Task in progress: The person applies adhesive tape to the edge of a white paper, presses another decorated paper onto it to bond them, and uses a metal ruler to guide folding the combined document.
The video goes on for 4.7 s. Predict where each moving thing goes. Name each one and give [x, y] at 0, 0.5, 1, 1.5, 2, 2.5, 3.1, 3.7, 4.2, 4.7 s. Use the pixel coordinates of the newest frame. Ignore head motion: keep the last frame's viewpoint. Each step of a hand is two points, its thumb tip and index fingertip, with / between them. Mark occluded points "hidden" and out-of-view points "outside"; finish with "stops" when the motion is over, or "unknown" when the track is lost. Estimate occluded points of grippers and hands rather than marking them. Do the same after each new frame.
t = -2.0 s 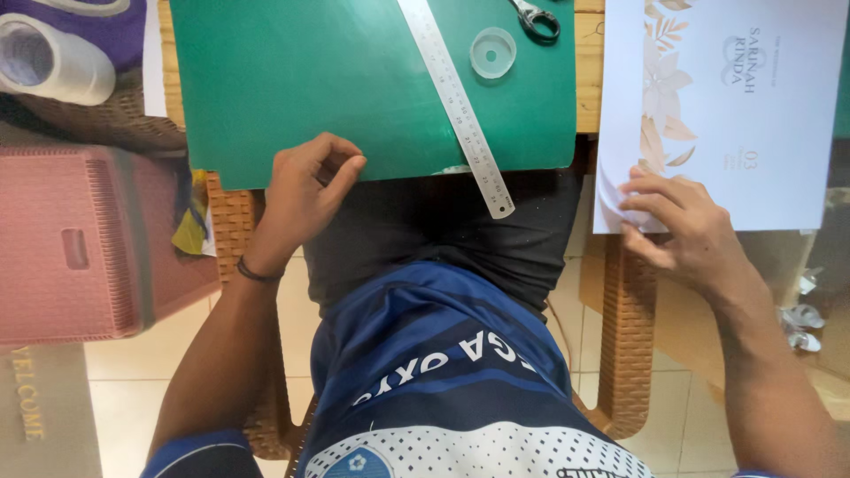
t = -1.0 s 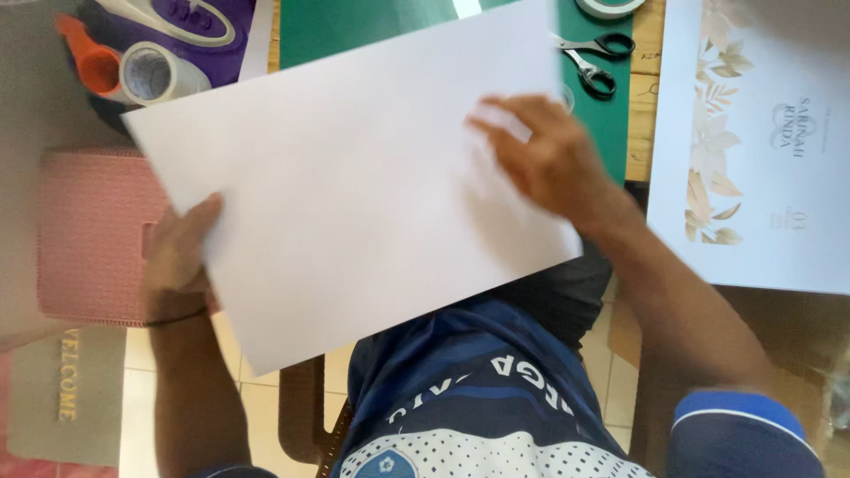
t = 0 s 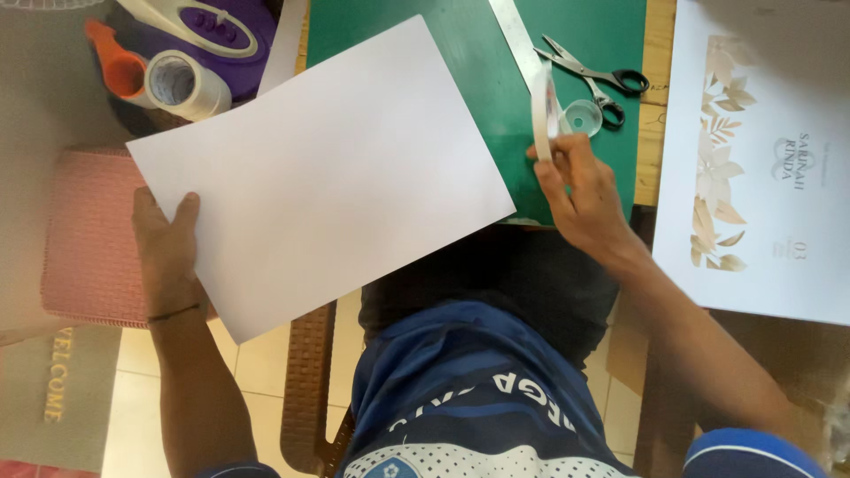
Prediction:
white floral invitation sheets: [325, 179] [356, 132] [339, 154] [346, 154] [349, 152] [350, 154] [349, 153] stops
thin roll of white double-sided tape: [545, 117] [514, 238] [523, 252] [527, 245] [531, 238] [539, 243] [539, 237] [540, 246] [545, 246] [555, 244]
left hand: [191, 197]/[171, 180] [464, 192]/[478, 167] outside outside outside outside outside/[387, 1] outside/[368, 12] outside/[364, 9] outside/[363, 11]
right hand: [541, 160]/[549, 146] [520, 272]/[512, 264] [522, 254]/[525, 225] [528, 234]/[524, 216] [529, 236]/[520, 215] [527, 239]/[516, 220] [531, 237]/[517, 223] stops

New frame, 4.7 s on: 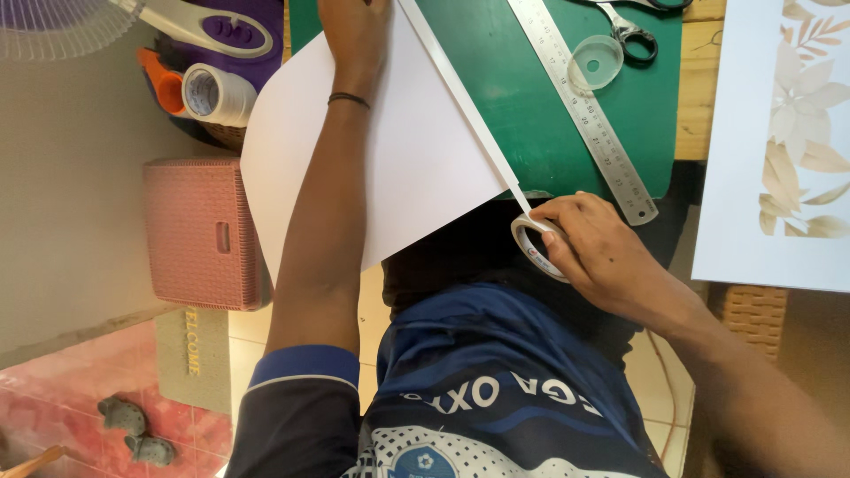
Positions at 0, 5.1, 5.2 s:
thin roll of white double-sided tape: [542, 247] [528, 235] [533, 240]

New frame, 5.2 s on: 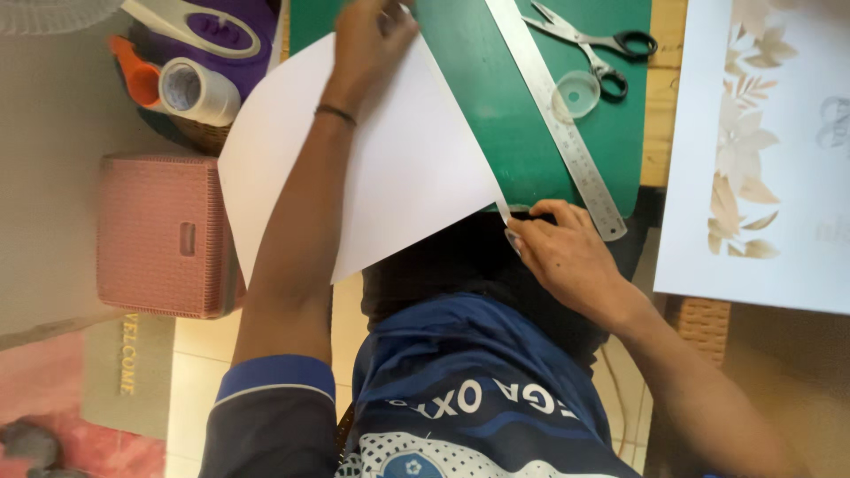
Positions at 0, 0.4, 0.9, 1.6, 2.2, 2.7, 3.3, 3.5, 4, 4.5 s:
white floral invitation sheets: [359, 153] [347, 165] [334, 165] [333, 159] [327, 151] [332, 163] [330, 163] [339, 169] [366, 142] [373, 140]
thin roll of white double-sided tape: [513, 239] [537, 240] [535, 192] [540, 154] [530, 177] [507, 138] [481, 175] [464, 193] [520, 245] [522, 244]
black-handled scissors: [591, 45] [591, 45] outside [605, 98] [555, 94] [540, 54] stops
left hand: [428, 41]/[424, 19] [514, 247]/[527, 201] [522, 164]/[516, 168] [518, 133]/[509, 146] [515, 144]/[509, 142] [524, 168]/[512, 114] [453, 192]/[457, 158] [439, 136]/[461, 143] outside outside
right hand: [517, 246]/[510, 223] [530, 241]/[531, 213] [664, 24]/outside [672, 104]/[626, 57] [625, 126]/[629, 74] [533, 169]/[541, 171] [513, 219]/[499, 208] [500, 230]/[479, 223] [528, 232]/[530, 203] [527, 218]/[523, 194]

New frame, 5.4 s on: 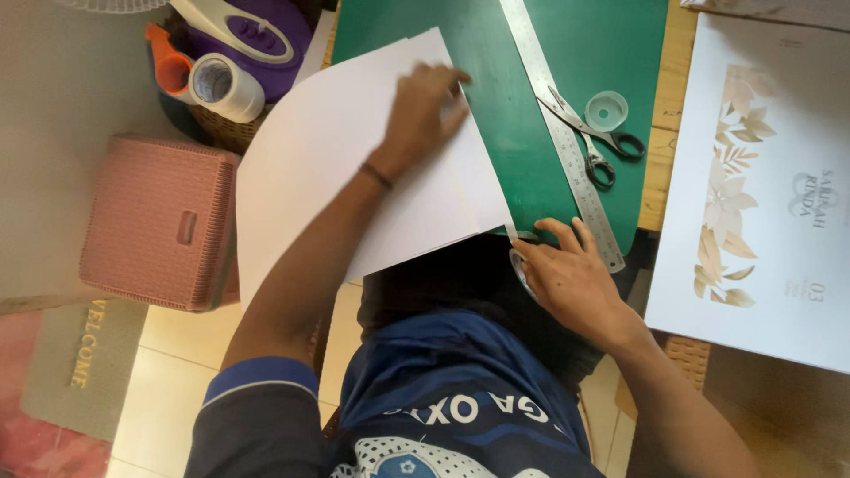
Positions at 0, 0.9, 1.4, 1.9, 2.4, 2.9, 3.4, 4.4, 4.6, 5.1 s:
white floral invitation sheets: [365, 166] [379, 170] [367, 171] [360, 168] [366, 165] [375, 169] [392, 162] [473, 155] [532, 122] [556, 153]
thin roll of white double-sided tape: [523, 270] [534, 218] [528, 209] [531, 226] [512, 219] [654, 79] stops
black-handled scissors: [591, 134] [602, 166] [581, 170] [593, 168] [603, 165] stops
left hand: [464, 117]/[467, 94] [523, 201]/[516, 211] [518, 188]/[511, 195] [522, 207]/[517, 203] [515, 206]/[506, 188] [516, 249]/[488, 161] [320, 157]/[348, 138] [180, 262]/[228, 229] [315, 141]/[265, 68] [366, 116]/[314, 79]
right hand: [522, 267]/[515, 239] [643, 199]/[637, 155] [626, 186]/[600, 148] [646, 190]/[636, 145] [540, 244]/[541, 235] [539, 137]/[534, 104] [529, 148]/[529, 132] [559, 147]/[560, 126] [659, 134]/[678, 88] [765, 179]/[781, 115]

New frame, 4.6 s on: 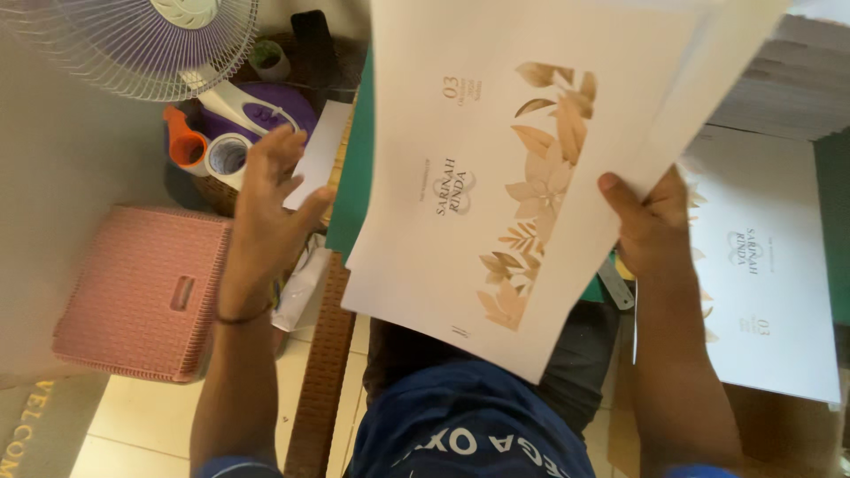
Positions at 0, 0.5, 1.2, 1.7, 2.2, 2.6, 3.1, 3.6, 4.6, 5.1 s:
white floral invitation sheets: [511, 173] [539, 183] [543, 208] [565, 229] [538, 227] [460, 265] [460, 257] [467, 257] stops
left hand: [330, 192]/[291, 134] [391, 161]/[351, 135] [395, 172]/[360, 143] [381, 167]/[373, 155] [266, 133]/[301, 129] [359, 111]/[355, 106] [375, 124]/[373, 131] [426, 134]/[423, 127] [396, 171]/[373, 146] [401, 179]/[372, 152]
right hand: [605, 183]/[613, 150] [686, 204]/[686, 162] [790, 196]/[767, 180] [833, 217]/[793, 208] [842, 182]/[810, 194] [508, 98]/[520, 115] [454, 116]/[451, 103] [444, 137]/[433, 128] [459, 165]/[457, 147] [376, 131]/[377, 127]

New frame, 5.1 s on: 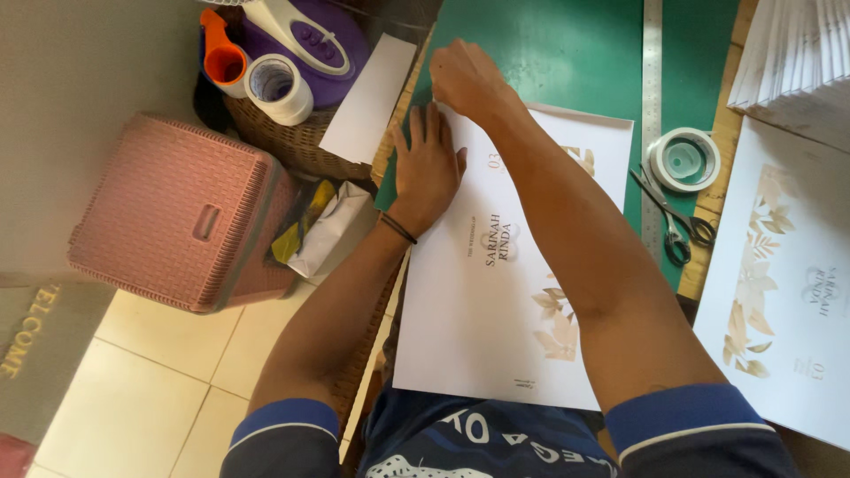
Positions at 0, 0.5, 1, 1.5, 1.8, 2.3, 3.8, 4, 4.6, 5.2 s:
white floral invitation sheets: [511, 252] [515, 242] [515, 243] [518, 245] [515, 244] [518, 249] [508, 257] [506, 258] [528, 199] [517, 245]
left hand: [465, 150]/[441, 111] [472, 150]/[443, 110] [474, 149]/[446, 108] [475, 149]/[446, 106] [476, 149]/[448, 111] [477, 148]/[446, 111] [458, 146]/[445, 111] [468, 146]/[443, 110] [464, 128]/[444, 97] [471, 152]/[476, 155]
right hand: [446, 85]/[448, 80] [441, 83]/[454, 78] [445, 91]/[449, 91] [446, 94]/[450, 91] [460, 71]/[463, 73] [700, 229]/[700, 228] [578, 150]/[576, 146] [588, 164]/[601, 158] [568, 99]/[571, 88] [510, 367]/[494, 350]

